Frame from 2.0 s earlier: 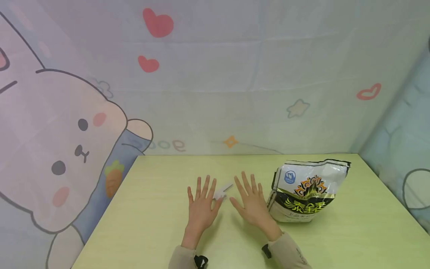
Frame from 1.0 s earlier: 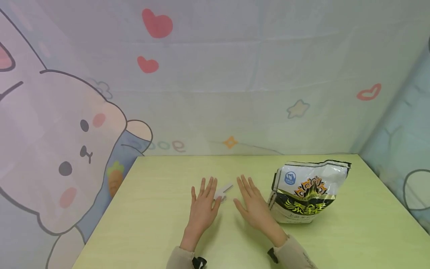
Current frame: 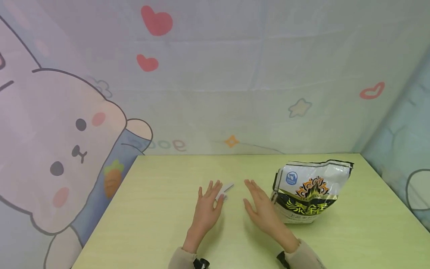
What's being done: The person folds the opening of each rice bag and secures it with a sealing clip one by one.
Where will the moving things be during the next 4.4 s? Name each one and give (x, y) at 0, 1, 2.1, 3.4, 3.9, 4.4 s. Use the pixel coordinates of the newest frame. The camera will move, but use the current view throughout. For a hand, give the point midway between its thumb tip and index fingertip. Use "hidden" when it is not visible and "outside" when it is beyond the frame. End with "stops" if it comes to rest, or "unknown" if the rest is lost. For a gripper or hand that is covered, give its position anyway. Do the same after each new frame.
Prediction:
left hand: (221, 186) (227, 187) (240, 191) (253, 192) (255, 189) (259, 188)
right hand: (241, 186) (249, 189) (257, 192) (278, 186) (283, 182) (286, 178)

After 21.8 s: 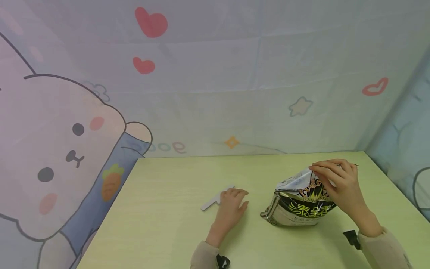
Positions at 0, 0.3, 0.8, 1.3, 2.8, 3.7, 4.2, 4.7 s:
left hand: (245, 194) (240, 194) (236, 194) (230, 194) (225, 194) (225, 195) (224, 192) (225, 191)

